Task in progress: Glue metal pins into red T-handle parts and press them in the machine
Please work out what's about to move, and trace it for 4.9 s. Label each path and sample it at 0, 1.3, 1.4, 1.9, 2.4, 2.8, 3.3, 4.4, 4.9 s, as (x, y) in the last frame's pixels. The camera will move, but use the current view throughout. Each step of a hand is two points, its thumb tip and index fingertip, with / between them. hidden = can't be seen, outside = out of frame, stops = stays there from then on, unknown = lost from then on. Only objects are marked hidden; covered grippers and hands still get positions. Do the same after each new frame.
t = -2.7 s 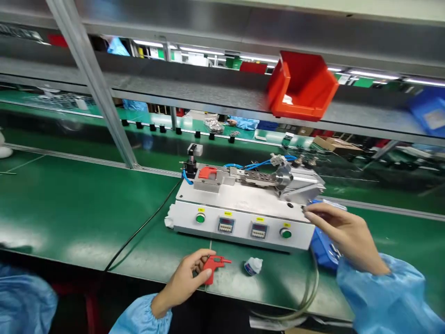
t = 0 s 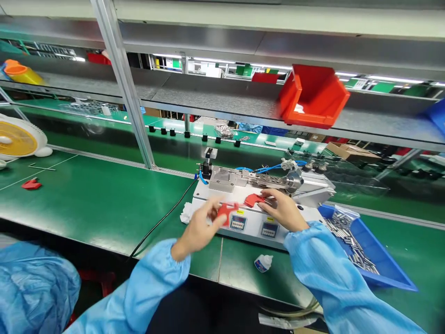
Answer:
red T-handle part: (253, 199) (253, 202) (253, 202) (253, 202) (257, 204) (245, 203) (142, 181) (113, 203) hidden
red T-handle part: (225, 212) (221, 176) stops
left hand: (223, 214)/(225, 200) (210, 216)/(213, 215) (210, 215)/(212, 214) (232, 214)/(231, 211) (255, 203)/(257, 202) (237, 202)/(245, 202) (146, 186)/(150, 180) (128, 203)/(124, 202) unknown
right hand: (258, 201)/(257, 195) (295, 232)/(292, 231) (295, 231)/(293, 231) (290, 239)/(294, 228) stops

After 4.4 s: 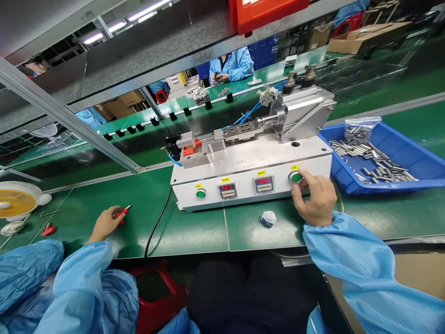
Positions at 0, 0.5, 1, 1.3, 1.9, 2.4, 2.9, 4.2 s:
red T-handle part: (121, 215) hidden hidden hidden hidden (87, 223) stops
red T-handle part: (191, 148) (191, 148) (191, 148) (191, 148) (191, 148) (191, 148) (195, 146) (199, 145)

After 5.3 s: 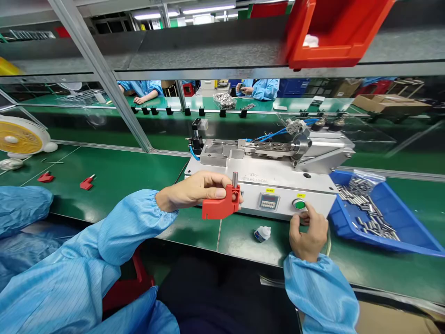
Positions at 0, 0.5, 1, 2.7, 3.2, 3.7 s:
red T-handle part: (221, 204) (224, 204) (222, 206) (129, 167) (129, 167) hidden
short metal pin: (235, 179) (235, 177) (241, 210) (136, 162) (136, 162) hidden
left hand: (231, 193)/(229, 198) (230, 191)/(231, 197) (230, 214)/(227, 210) unknown

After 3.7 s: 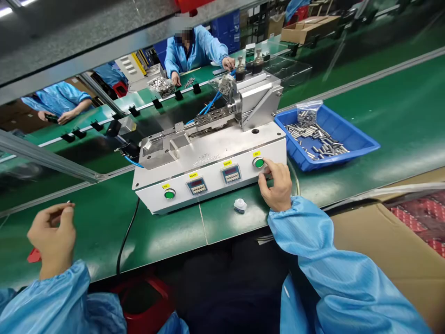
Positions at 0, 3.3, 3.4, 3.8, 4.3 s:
red T-handle part: hidden hidden hidden (214, 246) (204, 215)

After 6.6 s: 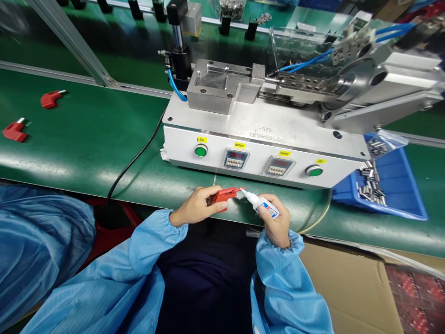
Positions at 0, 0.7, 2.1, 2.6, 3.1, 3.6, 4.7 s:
small white glue bottle: (264, 205) (267, 206) (267, 205) (270, 202) (261, 207) (256, 206) (279, 212)
left hand: (229, 202)/(223, 202) (229, 202)/(221, 204) (228, 203)/(220, 204) (228, 199)/(220, 203) (228, 200)/(221, 202) (229, 200)/(224, 201) (226, 199)/(214, 205)
right hand: (256, 202)/(255, 201) (260, 203)/(257, 200) (260, 203)/(257, 200) (267, 201)/(262, 198) (256, 204)/(252, 201) (249, 205)/(247, 201) (274, 203)/(274, 200)

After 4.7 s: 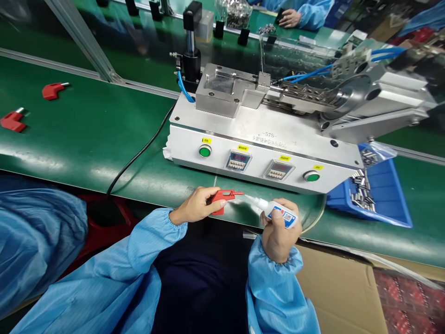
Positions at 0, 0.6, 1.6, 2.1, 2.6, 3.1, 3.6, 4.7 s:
red T-handle part: (223, 199) (222, 198) (223, 205) (224, 203) (229, 203) (231, 199) (232, 196) (236, 77)
small white glue bottle: (278, 213) (272, 211) stops
short metal pin: hidden hidden hidden hidden (407, 174) (272, 69) (251, 72) hidden
left hand: (227, 199)/(215, 204) (225, 200)/(215, 205) (225, 206)/(217, 211) (228, 203)/(218, 208) (231, 203)/(219, 208) (232, 199)/(220, 203) (232, 198)/(222, 201) (228, 69)/(231, 74)
right hand: (274, 205)/(273, 202) (266, 202)/(267, 201) (301, 216)/(302, 202) (351, 179)/(366, 190) (406, 176)/(396, 166) (273, 63)/(274, 66) (257, 76)/(247, 80) (290, 204)/(278, 204)

